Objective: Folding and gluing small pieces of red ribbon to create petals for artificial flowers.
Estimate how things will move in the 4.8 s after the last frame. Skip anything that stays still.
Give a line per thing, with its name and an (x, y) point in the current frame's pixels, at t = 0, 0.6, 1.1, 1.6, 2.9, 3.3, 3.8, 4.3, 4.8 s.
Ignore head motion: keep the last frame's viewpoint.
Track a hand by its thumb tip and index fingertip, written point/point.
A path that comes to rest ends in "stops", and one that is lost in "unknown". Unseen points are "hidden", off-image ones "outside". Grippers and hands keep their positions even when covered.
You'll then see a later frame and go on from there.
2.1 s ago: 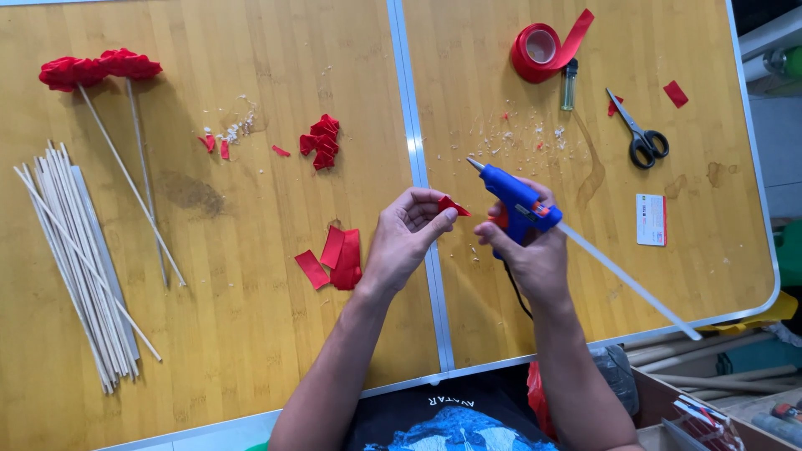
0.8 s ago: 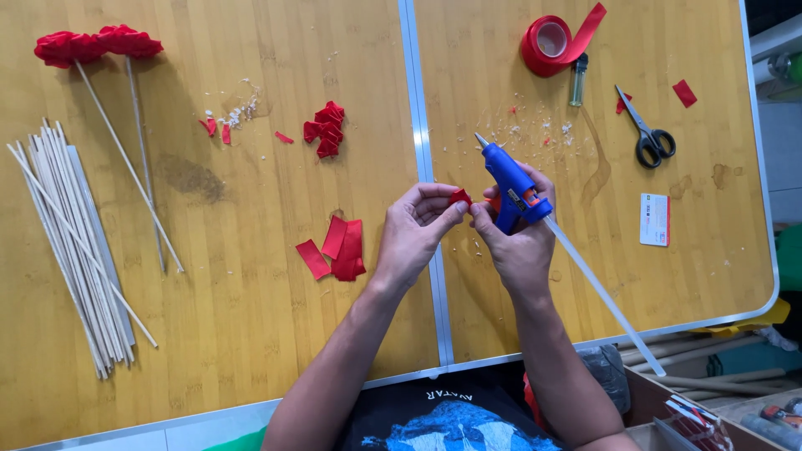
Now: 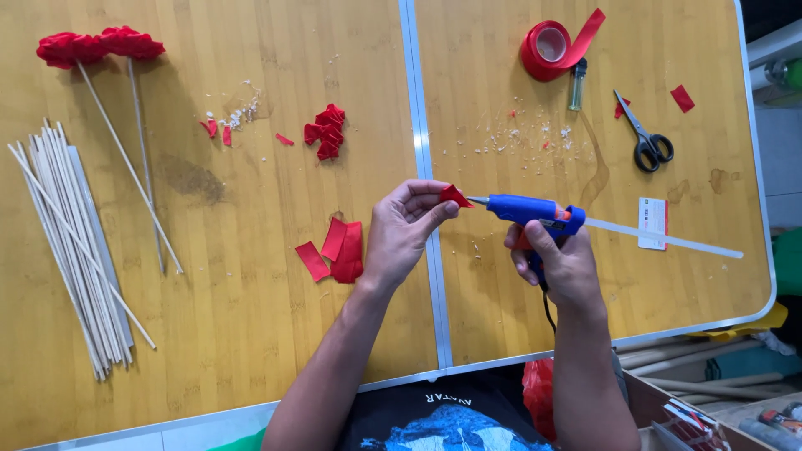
blue hot glue gun: (531, 210) (529, 214) (529, 215) (531, 217) (601, 209) (698, 224) (666, 190) (532, 186) (563, 181)
folded red ribbon petal: (455, 197) (457, 200) (457, 200) (458, 202) (447, 191) (443, 191) (454, 193) (471, 207) (494, 194)
left hand: (460, 205)/(448, 183) (463, 209)/(454, 188) (463, 211)/(454, 188) (462, 211)/(455, 190) (451, 198)/(440, 178) (448, 197)/(438, 180) (458, 204)/(441, 175) (475, 217)/(458, 186) (433, 193)/(448, 195)
right hand: (531, 218)/(518, 218) (529, 220)/(517, 225) (530, 223)/(517, 229) (533, 225)/(520, 235) (604, 216)/(574, 194) (703, 252)/(667, 191) (635, 196)/(639, 204) (482, 219)/(538, 162) (506, 203)/(553, 172)

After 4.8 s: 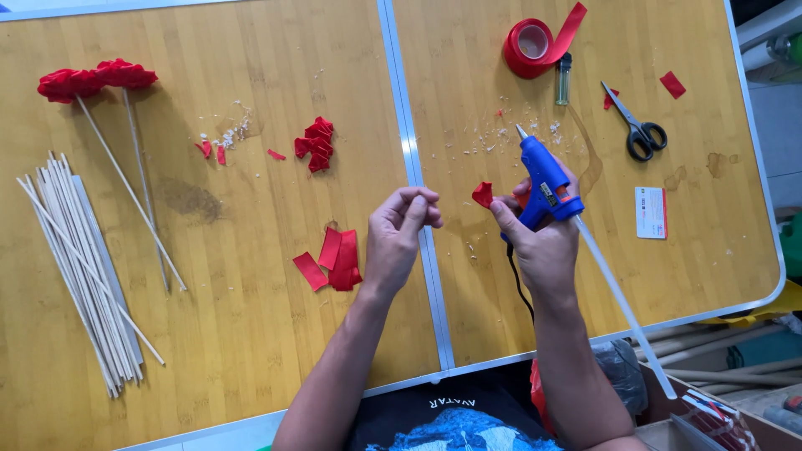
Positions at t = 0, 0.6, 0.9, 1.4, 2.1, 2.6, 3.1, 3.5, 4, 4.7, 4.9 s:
blue hot glue gun: (549, 177) (539, 181) (524, 205) (506, 207) (508, 208) (507, 210) (519, 177) (508, 182) stops
folded red ribbon petal: (482, 194) (440, 196) (431, 191) (435, 190) (436, 190) (437, 192) (434, 190) (444, 198) (455, 209) (460, 212) (462, 212)
left hand: (421, 197)/(436, 198) (445, 204)/(440, 195) (435, 200)/(430, 190) (441, 203)/(436, 188) (439, 201)/(434, 186) (441, 203)/(437, 187) (433, 200)/(431, 185) (442, 207)/(444, 196) (454, 217)/(459, 207) (459, 219)/(460, 207) (461, 221)/(462, 208)
right hand: (494, 202)/(539, 168) (510, 190)/(511, 189) (518, 217)/(498, 225) (504, 220)/(484, 237) (503, 225)/(489, 236) (502, 229)/(491, 236) (524, 185)/(524, 194) (517, 200)/(529, 187) (471, 226)/(468, 226) (467, 227)/(471, 221) (467, 225)/(473, 219)

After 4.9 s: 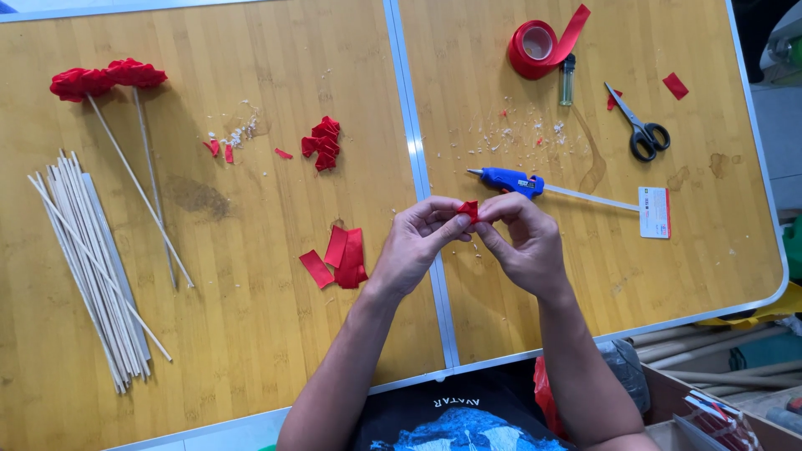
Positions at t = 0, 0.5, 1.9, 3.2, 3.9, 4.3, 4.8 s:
folded red ribbon petal: (469, 210) (469, 210) (464, 207) (451, 191) (409, 176) (361, 182) (323, 164)
left hand: (468, 219)/(469, 206) (469, 219)/(471, 205) (471, 216)/(468, 201) (434, 190)/(435, 180) (404, 181)/(393, 165) (359, 187)/(363, 184) (328, 178)/(321, 165)
right hand: (473, 223)/(480, 217) (472, 222)/(482, 216) (464, 212)/(471, 197) (451, 198)/(453, 200) (411, 183)/(412, 189) (371, 196)/(370, 193) (405, 209)/(400, 206)

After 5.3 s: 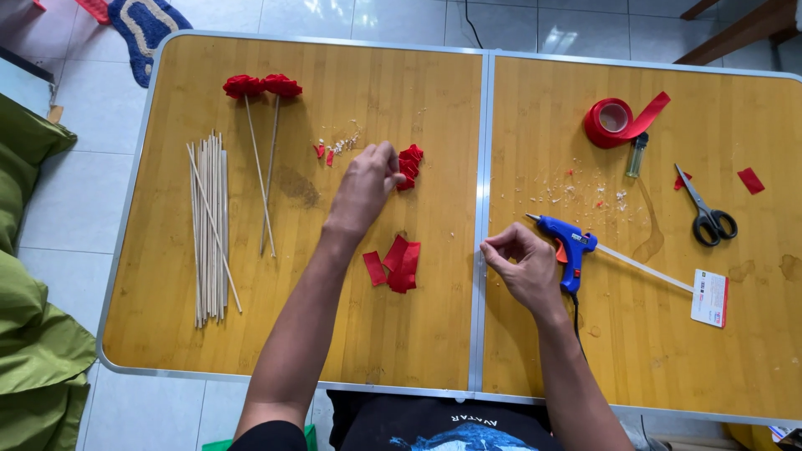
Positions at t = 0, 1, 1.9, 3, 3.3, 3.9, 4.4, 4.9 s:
red ribbon piece: (396, 252) (396, 252) (438, 232) (461, 216) (481, 195) (482, 196) (465, 208) (472, 212)
red ribbon piece: (375, 268) (375, 268) (390, 255) hidden hidden hidden hidden hidden
left hand: (404, 181)/(395, 172) (374, 262)/(366, 250) (389, 258)/(376, 240) (459, 224)/(459, 216) (478, 192)/(481, 187) (478, 197)/(479, 188) (463, 205)/(462, 197) (469, 211)/(467, 204)
right hand: (483, 246)/(486, 241) (445, 269)/(436, 255) (447, 230)/(451, 222) (463, 217)/(465, 205) (498, 201)/(506, 184) (488, 197)/(496, 188) (471, 205)/(479, 194) (475, 205)/(478, 197)

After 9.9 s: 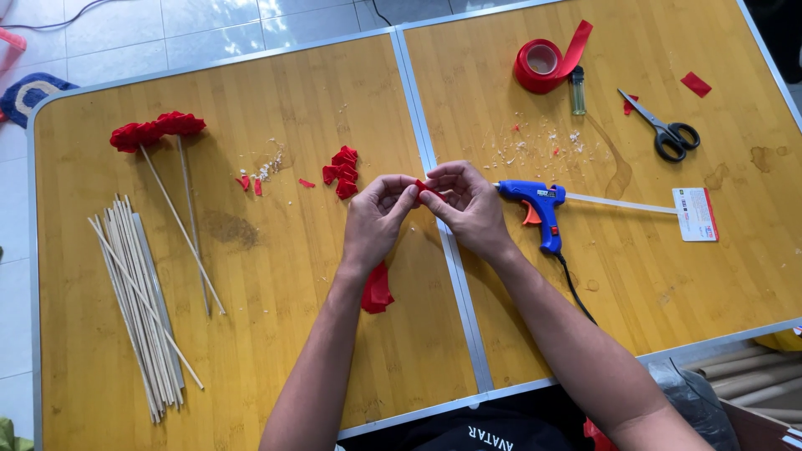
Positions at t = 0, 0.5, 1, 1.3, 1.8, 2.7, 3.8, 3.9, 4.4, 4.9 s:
red ribbon piece: (424, 189) (422, 191) (419, 194) (420, 195) (420, 195) (429, 211) (427, 218) (427, 218) (430, 219) (429, 211)
left hand: (415, 189)/(416, 180) (417, 188)/(420, 180) (415, 189)/(418, 185) (415, 189)/(417, 187) (416, 190)/(418, 186) (431, 211)/(428, 202) (425, 215)/(423, 207) (425, 215)/(422, 207) (426, 216)/(429, 210) (432, 221)/(421, 207)
right hand: (422, 196)/(429, 174) (423, 196)/(429, 178) (421, 197)/(428, 182) (421, 197)/(428, 185) (421, 199)/(427, 185) (430, 214)/(436, 199) (429, 222)/(433, 199) (428, 224)/(432, 201) (429, 218)/(435, 203) (429, 215)/(436, 201)

